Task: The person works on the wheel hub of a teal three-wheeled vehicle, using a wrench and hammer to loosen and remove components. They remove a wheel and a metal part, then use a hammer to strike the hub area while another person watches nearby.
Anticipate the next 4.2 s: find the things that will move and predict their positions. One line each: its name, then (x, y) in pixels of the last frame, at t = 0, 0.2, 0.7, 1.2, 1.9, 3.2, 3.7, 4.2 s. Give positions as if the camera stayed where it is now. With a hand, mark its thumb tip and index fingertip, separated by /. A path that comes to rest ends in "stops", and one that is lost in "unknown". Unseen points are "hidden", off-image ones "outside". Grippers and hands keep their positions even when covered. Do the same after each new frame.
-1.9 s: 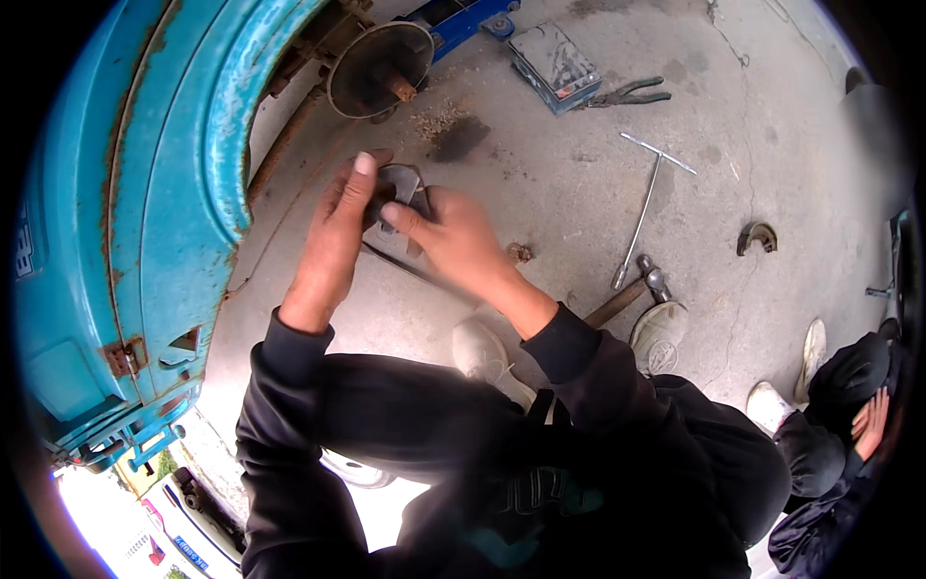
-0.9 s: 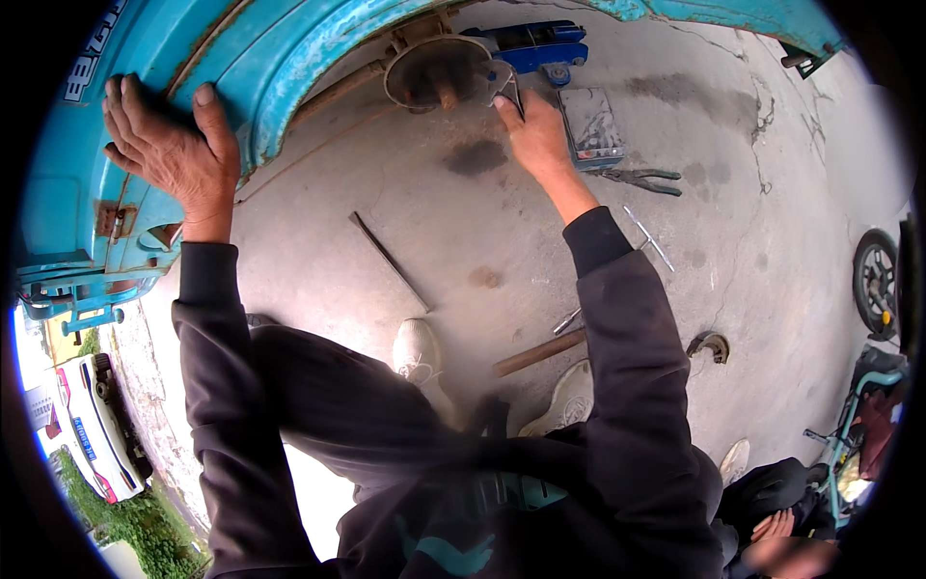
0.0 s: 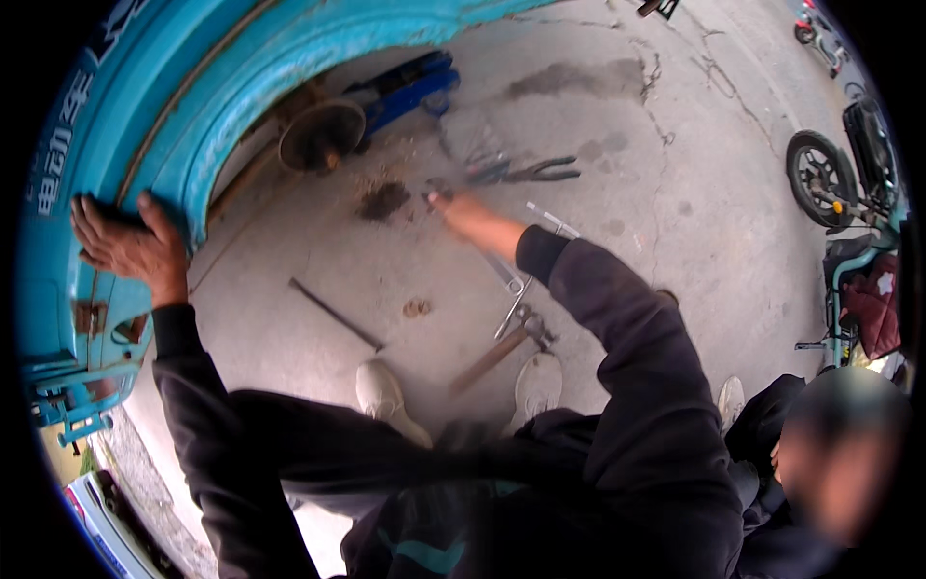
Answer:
large adjustable wrench: (477, 243) (504, 289) (485, 266) (433, 167) (503, 266) (420, 102) (412, 126) (411, 131)
right hand: (433, 196)/(449, 221) (460, 239)/(471, 253) (443, 232)/(452, 243) (400, 132)/(410, 143) (460, 231)/(470, 244) (375, 129)/(387, 105) (370, 136)/(388, 133) (374, 129)/(401, 129)

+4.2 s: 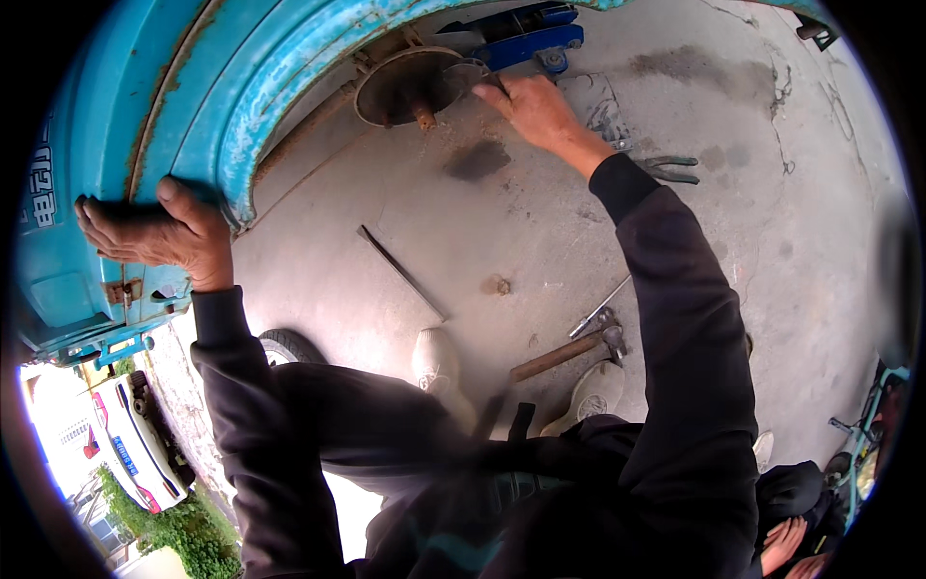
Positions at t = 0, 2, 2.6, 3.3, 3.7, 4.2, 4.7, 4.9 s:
large adjustable wrench: (527, 107) (538, 269) stops
T-handle socket wrench: (621, 287) (615, 305) (637, 277) (670, 141) (663, 61) (587, 44) (599, 44) (592, 37)
ball-peen hammer with wooden handle: (570, 350) (570, 350) (564, 337) (521, 307) stops
right hand: (474, 88)/(506, 92) (629, 264)/(629, 254) (650, 274)/(662, 265) (731, 88)/(722, 109) (751, 61)/(734, 73) (660, 26)/(660, 37) (659, 30)/(657, 40) (652, 25)/(648, 35)

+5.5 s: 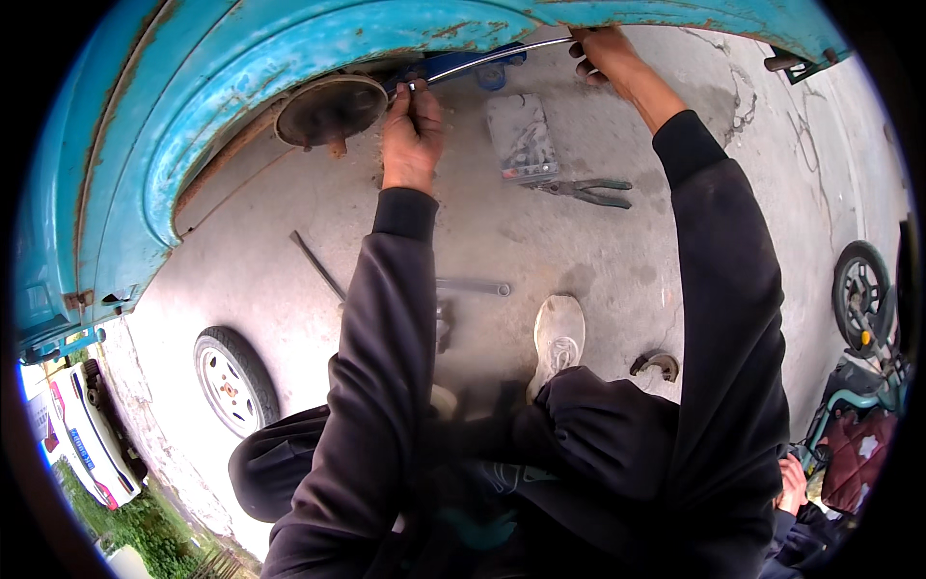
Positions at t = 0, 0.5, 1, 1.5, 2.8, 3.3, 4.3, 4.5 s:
T-handle socket wrench: (495, 56) (496, 62) (498, 67) (499, 72) (484, 68) (496, 74) (491, 66) (480, 70)
left hand: (400, 84)/(408, 80) (564, 39)/(553, 19) (560, 33)/(551, 23) (615, 68)/(593, 70) (570, 56)/(562, 37) (595, 116)/(602, 104) (556, 94)/(553, 65) (517, 44)/(554, 52)
right hand: (565, 25)/(571, 45) (558, 46)/(565, 35) (562, 62)/(566, 73) (560, 65)/(556, 52) (578, 77)/(570, 69) (573, 36)/(555, 43) (582, 73)/(576, 65) (591, 51)/(580, 28)

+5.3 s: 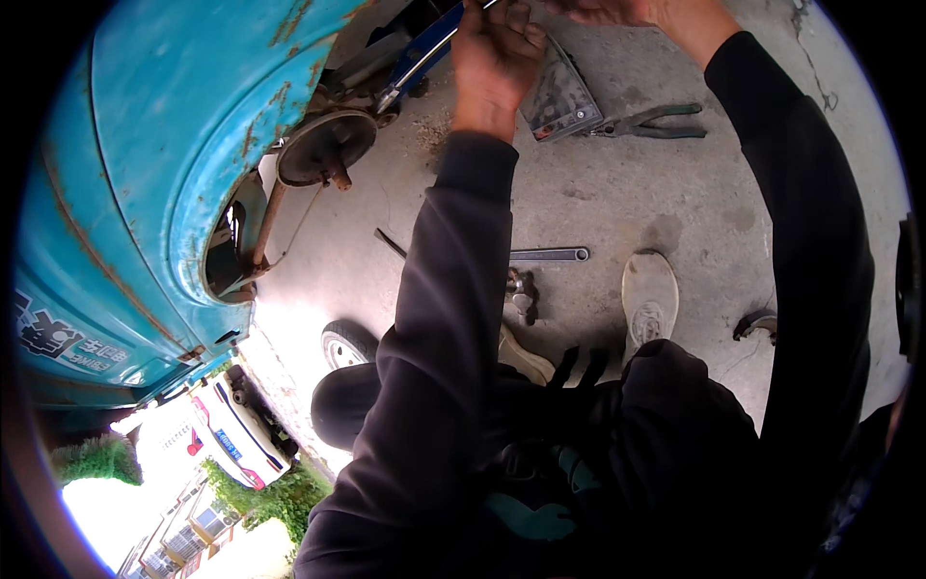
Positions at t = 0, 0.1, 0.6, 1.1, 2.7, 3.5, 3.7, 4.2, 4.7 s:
T-handle socket wrench: (449, 38) (442, 40) (446, 42) (454, 46) (470, 141) (554, 199) (490, 83) (369, 24) (343, 37)
left hand: outside outside outside (461, 2)/(480, 3) (464, 108)/(481, 122) (467, 229)/(481, 208) (385, 277)/(397, 261) (372, 442)/(357, 417) (362, 428)/(348, 413)
right hand: outside outside outside outside (501, 239)/(506, 188) (570, 226)/(559, 232) (536, 113)/(539, 123) (387, 32)/(396, 37) (360, 45)/(363, 39)

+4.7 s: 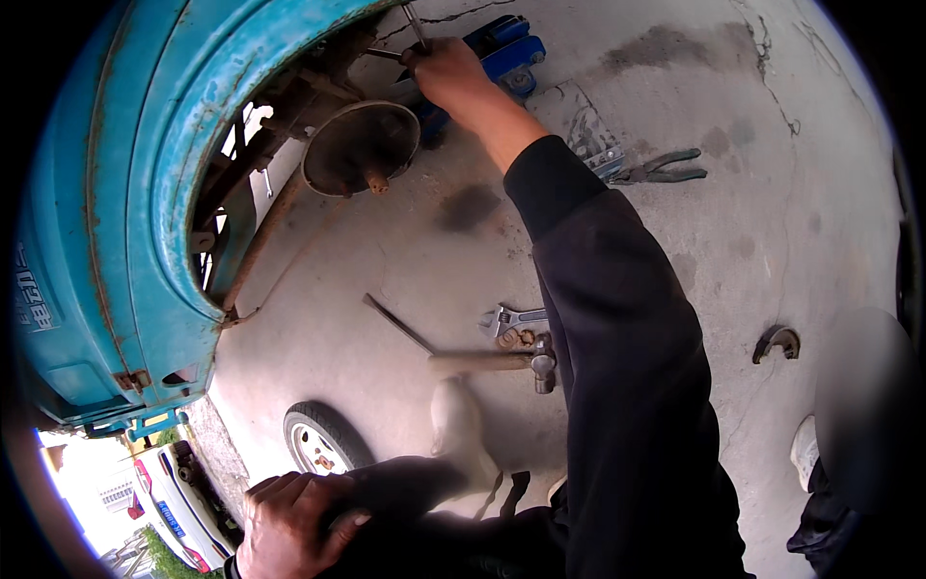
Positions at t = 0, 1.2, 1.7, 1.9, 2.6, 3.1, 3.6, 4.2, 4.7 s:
T-handle socket wrench: (391, 55) (390, 50) (392, 49) (376, 60) (367, 59) (371, 54) (375, 48) (396, 48) (385, 51)
left hand: (369, 513)/(347, 492) (352, 526)/(330, 510) (352, 525)/(330, 512) (349, 525)/(325, 510) (336, 525)/(325, 506) (333, 523)/(323, 503) (331, 523)/(320, 504) (344, 524)/(320, 509) (347, 527)/(326, 512)
right hand: (407, 65)/(406, 64) (405, 57)/(401, 60) (405, 61)/(402, 56) (400, 71)/(398, 69) (373, 53)/(372, 53) (372, 47)/(371, 45) (389, 41)/(392, 40) (420, 55)/(410, 50) (409, 51)/(412, 54)

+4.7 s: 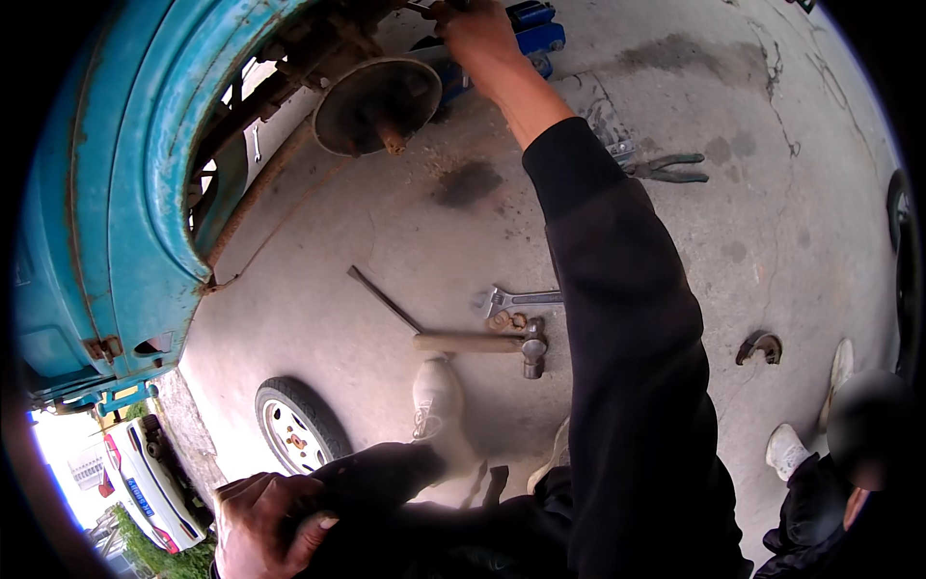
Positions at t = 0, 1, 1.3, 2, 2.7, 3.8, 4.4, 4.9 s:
T-handle socket wrench: (420, 9) (517, 46) (530, 85) (531, 88) (571, 133) (484, 136) (489, 136) (647, 198)
left hand: (343, 513)/(316, 496) (367, 132)/(369, 87) (378, 142)/(381, 100) (369, 127)/(387, 98) (405, 177)/(411, 122) (403, 157)/(420, 99) (407, 193)/(435, 149) (389, 314)/(397, 294)
right hand: (446, 12)/(446, 17) (565, 29)/(574, 56) (567, 58)/(576, 81) (546, 108)/(540, 102) (585, 148)/(586, 149) (510, 143)/(506, 137) (524, 149)/(519, 141) (605, 173)/(612, 184)

